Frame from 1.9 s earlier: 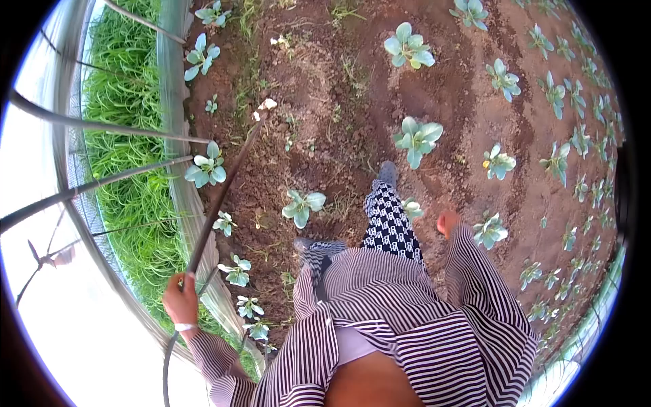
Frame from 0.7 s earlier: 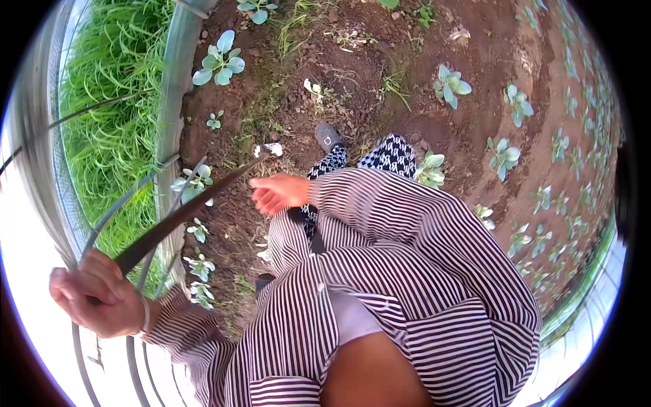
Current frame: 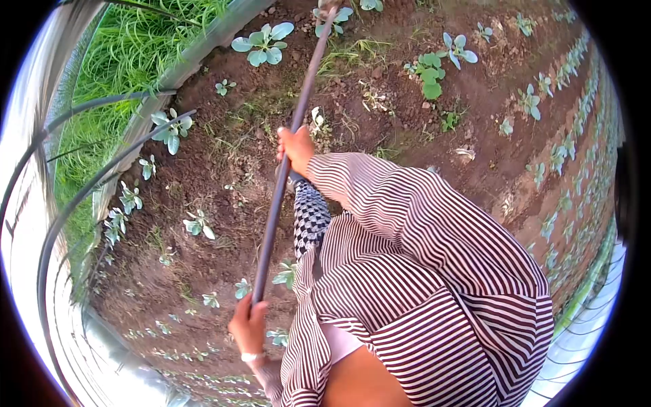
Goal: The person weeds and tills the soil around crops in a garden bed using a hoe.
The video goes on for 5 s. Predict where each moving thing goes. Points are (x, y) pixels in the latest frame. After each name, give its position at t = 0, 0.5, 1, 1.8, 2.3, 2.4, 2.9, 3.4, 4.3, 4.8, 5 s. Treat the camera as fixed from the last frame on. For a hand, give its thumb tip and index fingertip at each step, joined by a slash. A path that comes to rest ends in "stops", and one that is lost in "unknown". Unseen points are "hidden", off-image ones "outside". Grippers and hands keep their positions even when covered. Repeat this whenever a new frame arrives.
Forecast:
long-handled hoe: (288, 153) (323, 133) (304, 146) (290, 175) (301, 177) (303, 175) (286, 185) (243, 183) (214, 158) (218, 159) (230, 173)
left hand: (260, 304)/(254, 302) (307, 220)/(303, 226) (275, 262)/(273, 263) (267, 291)/(262, 282) (260, 303)/(259, 298) (266, 286)/(264, 281) (267, 307)/(266, 304) (291, 305)/(289, 307) (269, 239)/(267, 240) (271, 237)/(268, 240) (287, 261)/(284, 264)
right hand: (279, 131)/(290, 133) (310, 156)/(314, 160) (291, 166)/(294, 169) (280, 189)/(286, 192) (296, 172)/(300, 179) (305, 156)/(311, 160) (285, 179)/(289, 181) (237, 197)/(242, 196) (217, 168)/(221, 171) (221, 167)/(225, 168) (232, 187)/(236, 187)

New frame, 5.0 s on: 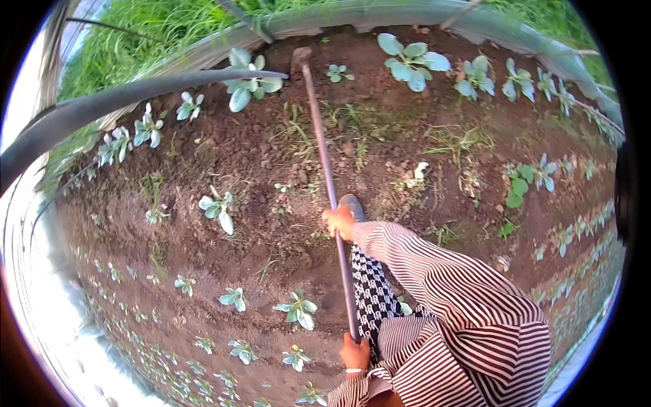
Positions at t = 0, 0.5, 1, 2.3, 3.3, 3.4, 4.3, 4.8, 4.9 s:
long-handled hoe: (333, 197) (378, 172) (384, 164) (422, 173) (445, 147) (443, 161) (446, 133) (445, 162) (449, 162)
left hand: (363, 338)/(354, 337) (374, 312)/(366, 307) (371, 306)/(366, 303) (358, 338)/(352, 338) (391, 264)/(384, 262) (405, 284)/(395, 281) (378, 253)/(373, 250) (396, 290)/(388, 286) (393, 293)/(386, 289)
right hand: (324, 214)/(327, 217) (369, 186)/(371, 190) (373, 180)/(376, 184) (408, 209)/(411, 212) (431, 151)/(432, 155) (425, 166)/(427, 170) (432, 136)/(434, 140) (426, 164)/(429, 167) (432, 166)/(432, 166)

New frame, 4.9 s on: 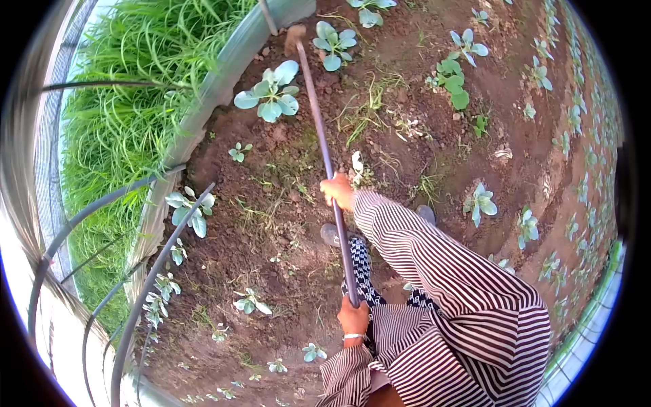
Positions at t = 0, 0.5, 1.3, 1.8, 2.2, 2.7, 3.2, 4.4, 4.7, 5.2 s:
long-handled hoe: (331, 173) (377, 135) (472, 118) (506, 60) (500, 16) (457, 94) (429, 74) (417, 56) (442, 81) (456, 72)
left hand: (362, 303)/(355, 303) (345, 278)/(339, 278) (465, 219)/(460, 221) (531, 81)/(507, 75) (556, 62)/(525, 35) (544, 221)/(528, 215) (508, 164)/(500, 168) (493, 152)/(489, 156) (527, 191)/(522, 195) (515, 221)/(510, 221)
right hand: (321, 188)/(325, 184) (361, 143)/(365, 146) (461, 219)/(459, 228) (500, 137)/(500, 142) (472, 65)/(465, 82) (449, 113)/(457, 114) (426, 87)/(431, 90) (416, 69)/(423, 71) (444, 100)/(452, 99) (467, 97)/(475, 99)

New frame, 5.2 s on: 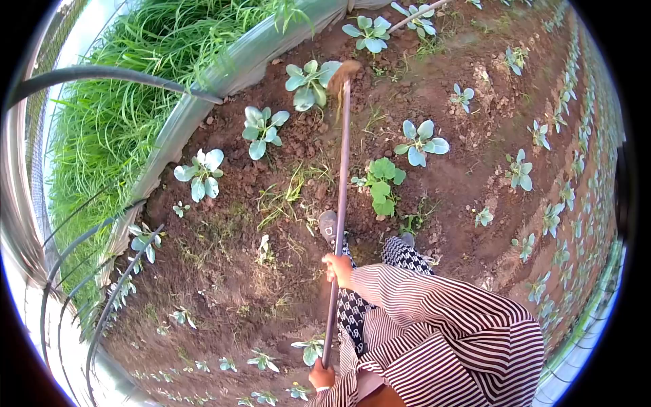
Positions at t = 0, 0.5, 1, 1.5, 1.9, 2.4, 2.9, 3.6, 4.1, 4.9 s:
long-handled hoe: (341, 216) (351, 134) (351, 138) (348, 150) (360, 174) (385, 190) (481, 150) (570, 148) (548, 98) (563, 108)
left hand: (330, 365)/(323, 364) (357, 248)/(350, 246) (352, 261)/(345, 258) (337, 288)/(331, 286) (292, 325)/(289, 321) (265, 309)/(261, 303) (411, 234)/(407, 231) (585, 154)/(576, 149) (589, 82)/(579, 80) unknown
right hand: (323, 259)/(331, 263) (343, 148)/(346, 153) (341, 160)/(345, 162) (332, 182)/(341, 183) (319, 228)/(330, 237) (336, 222)/(343, 229) (468, 194)/(458, 196) (543, 253)/(541, 253) (546, 153)/(543, 154) (531, 107)/(534, 112)

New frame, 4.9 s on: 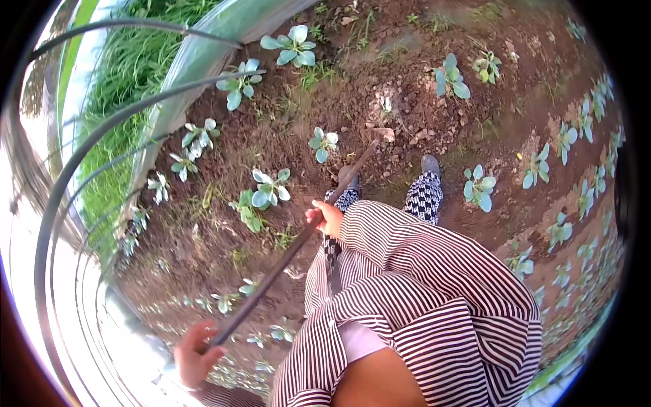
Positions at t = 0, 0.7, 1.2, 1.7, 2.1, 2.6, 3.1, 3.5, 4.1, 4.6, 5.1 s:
long-handled hoe: (303, 236) (332, 155) (318, 201) (308, 178) (285, 130) (295, 140) (296, 149) (294, 133) (313, 150) (337, 108) (333, 104)
left hand: (223, 349)/(206, 325) (324, 285)/(323, 287) (326, 323)/(325, 326) (332, 308)/(329, 309) (332, 229)/(329, 234) (336, 251)/(332, 256) (341, 252)/(336, 255) (340, 225)/(334, 228) (343, 296)/(337, 301) (366, 210)/(359, 219) (351, 227)/(345, 235)
right hand: (315, 201)/(316, 207) (321, 161)/(327, 165) (308, 216)/(314, 217) (298, 203)/(307, 204) (277, 139)/(283, 141) (288, 158)/(293, 159) (294, 161)/(297, 163) (291, 139)/(295, 139) (303, 203)/(308, 203) (334, 115)/(337, 118) (324, 128)/(328, 131)

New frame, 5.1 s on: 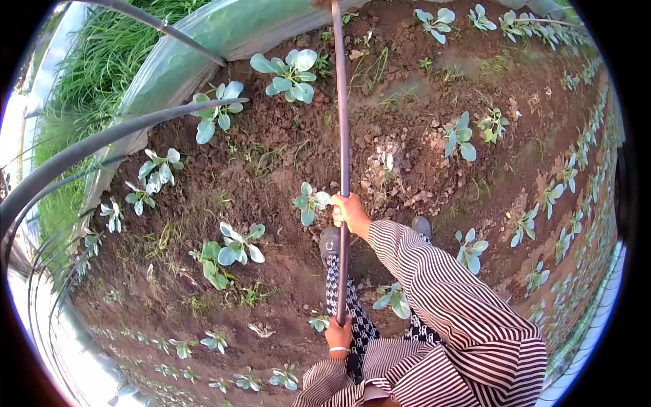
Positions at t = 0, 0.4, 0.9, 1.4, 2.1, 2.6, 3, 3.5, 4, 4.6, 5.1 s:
long-handled hoe: (345, 168) (348, 170) (348, 198) (348, 186) (351, 179) (351, 202) (349, 174) (349, 197) (404, 172) (537, 231) (567, 239)
left hand: (353, 318)/(344, 325) (358, 323)/(348, 327) (361, 350)/(349, 351) (376, 328)/(364, 327) (376, 314)/(363, 316) (362, 344)/(349, 344) (341, 327)/(330, 330) (351, 348)/(338, 349) (296, 344)/(285, 342) (459, 301)/(455, 289) (574, 271)/(572, 254)
right hand: (333, 203)/(339, 208) (334, 199)/(339, 205) (335, 222)/(342, 225) (337, 199)/(342, 203) (340, 185)/(343, 188) (338, 214)/(343, 219) (333, 199)/(340, 205) (335, 213)/(339, 218) (377, 248)/(386, 256) (533, 237)/(528, 241) (557, 222)/(555, 229)

